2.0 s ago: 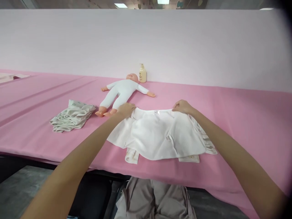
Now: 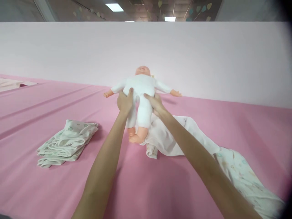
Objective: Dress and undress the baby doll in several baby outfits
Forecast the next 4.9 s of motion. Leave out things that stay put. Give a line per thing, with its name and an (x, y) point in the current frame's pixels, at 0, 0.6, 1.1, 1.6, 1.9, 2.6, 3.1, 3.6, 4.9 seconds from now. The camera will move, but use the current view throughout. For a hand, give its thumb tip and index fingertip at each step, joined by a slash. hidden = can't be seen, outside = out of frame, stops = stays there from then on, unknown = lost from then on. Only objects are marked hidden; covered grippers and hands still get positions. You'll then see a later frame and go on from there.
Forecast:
baby doll with white cloth body: (140, 91) (178, 125) (173, 127) (177, 130) (179, 131) (179, 132) (174, 131) (174, 130) (170, 128)
white printed baby shirt: (176, 136) (176, 136) (176, 136) (176, 136) (176, 136) (151, 127) (146, 129) (148, 132) (151, 129)
left hand: (131, 89)/(126, 90) (177, 121)/(168, 122) (156, 122)/(151, 118) (146, 107)/(145, 105) (148, 99)/(148, 95) (143, 109)/(145, 104) (146, 110)/(145, 99) (147, 116)/(148, 105) (150, 112)/(148, 118)
right hand: (144, 94)/(145, 92) (186, 126)/(184, 123) (178, 124)/(183, 113) (148, 112)/(148, 108) (156, 104)/(158, 102) (152, 112)/(148, 109) (150, 112)/(150, 108) (150, 116)/(151, 108) (178, 104)/(179, 108)

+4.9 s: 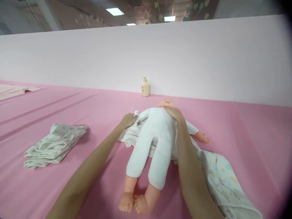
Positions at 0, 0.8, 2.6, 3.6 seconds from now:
baby doll with white cloth body: (156, 131) (151, 137) (152, 146) (141, 144)
white printed baby shirt: (133, 133) (128, 132) (138, 125) (138, 129)
left hand: (137, 115)/(136, 121) (139, 108)/(139, 113) (167, 132)/(173, 127) (158, 122)/(161, 118)
right hand: (165, 107)/(168, 110) (150, 109)/(153, 111) (157, 113)/(163, 120) (163, 103)/(162, 98)

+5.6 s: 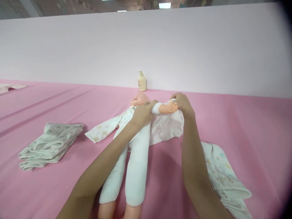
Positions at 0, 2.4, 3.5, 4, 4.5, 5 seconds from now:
white printed baby shirt: (153, 125) (143, 127) (147, 125) (149, 123) (149, 122) (148, 120)
left hand: (151, 112)/(156, 105) (136, 106)/(136, 106) (142, 110)/(143, 109) (147, 116)/(147, 112) (151, 117)/(146, 112) (148, 115)/(145, 113)
right hand: (173, 103)/(170, 101) (137, 117)/(136, 115) (146, 113)/(146, 113) (147, 106)/(148, 107) (152, 101)/(151, 106) (173, 97)/(174, 101)

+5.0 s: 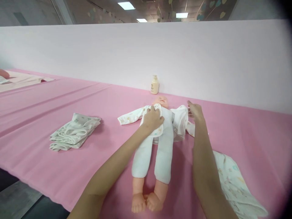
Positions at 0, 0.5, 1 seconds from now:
white printed baby shirt: (160, 122) (177, 124) (177, 124)
left hand: (162, 117)/(158, 115) (128, 112)/(132, 108) (145, 110)/(147, 108)
right hand: (187, 103)/(187, 107) (191, 113)/(189, 106) (185, 113)/(182, 108)

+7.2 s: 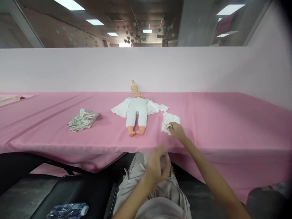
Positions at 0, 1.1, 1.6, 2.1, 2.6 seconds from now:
white printed baby pants: (170, 122) (147, 125) (149, 140) (148, 135) (148, 134)
right hand: (171, 128)/(168, 128) (154, 100)/(154, 97) (141, 111)/(141, 110) (140, 105)/(142, 106) (140, 105)/(141, 106)

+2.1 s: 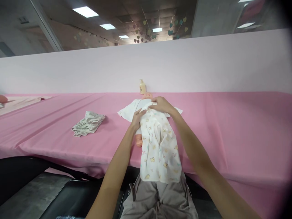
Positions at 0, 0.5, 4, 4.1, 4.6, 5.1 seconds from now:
white printed baby pants: (159, 146) (159, 144) (159, 137) stops
left hand: (147, 111)/(148, 112) (151, 117)/(151, 114) unknown
right hand: (150, 108)/(152, 109) (150, 108)/(151, 109) (145, 113)/(142, 110) (144, 115)/(141, 112) (143, 115)/(142, 111) (144, 111)/(143, 109)

